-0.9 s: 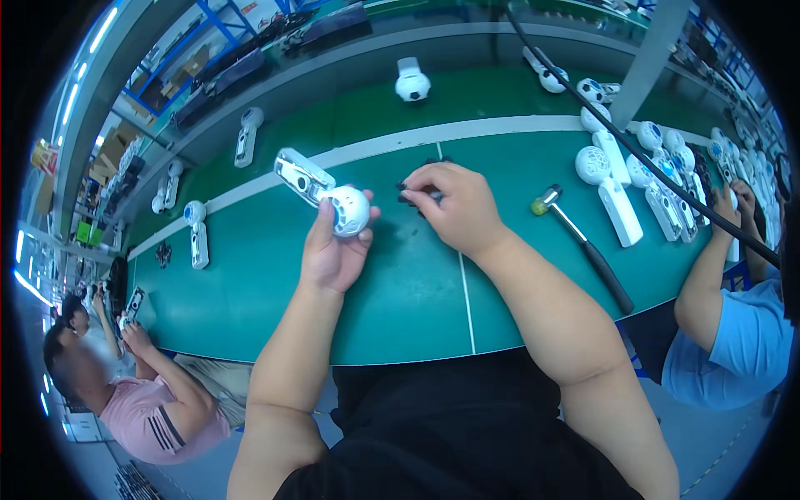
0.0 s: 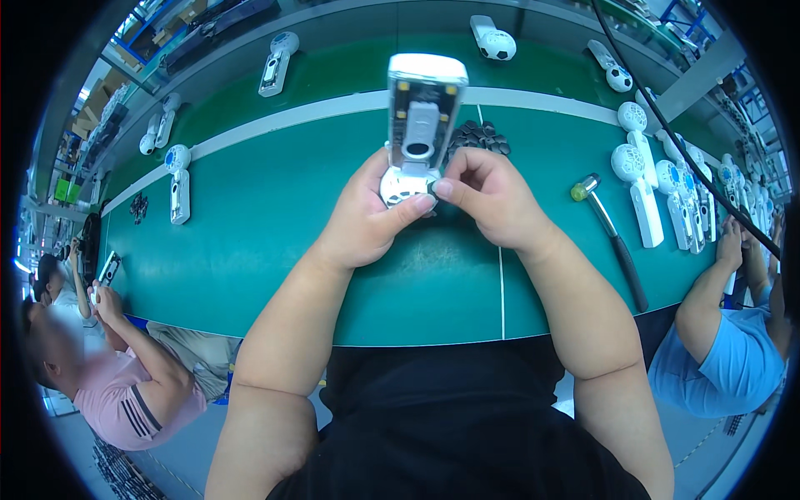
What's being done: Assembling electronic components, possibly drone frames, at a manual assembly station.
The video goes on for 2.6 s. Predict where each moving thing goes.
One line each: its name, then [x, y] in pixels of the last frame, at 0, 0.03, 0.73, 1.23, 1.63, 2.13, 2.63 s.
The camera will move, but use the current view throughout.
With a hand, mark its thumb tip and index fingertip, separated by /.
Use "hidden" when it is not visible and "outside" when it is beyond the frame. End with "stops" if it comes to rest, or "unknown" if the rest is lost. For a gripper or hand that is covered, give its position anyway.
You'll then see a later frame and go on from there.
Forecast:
white handheld fan with soccer-ball head: [416, 147] [420, 150] [409, 203] [375, 136] [357, 129] [353, 130] [350, 132]
small black pentagonal insert: [432, 187] [434, 188] [407, 172] [388, 161] [374, 148] [372, 151] [368, 153]
small black pentagonal insert: hidden hidden hidden hidden [449, 163] [430, 193] [412, 187]
left hand: [429, 197]/[423, 152] [429, 198]/[424, 154] [427, 239]/[423, 186] [362, 150]/[395, 146] [328, 136]/[378, 136] [330, 139]/[376, 138] [335, 144]/[374, 139]
right hand: [432, 184]/[445, 192] [431, 186]/[445, 193] [418, 229]/[400, 184] [468, 166]/[474, 148] [448, 171]/[455, 165] [436, 200]/[443, 197] [420, 199]/[421, 189]

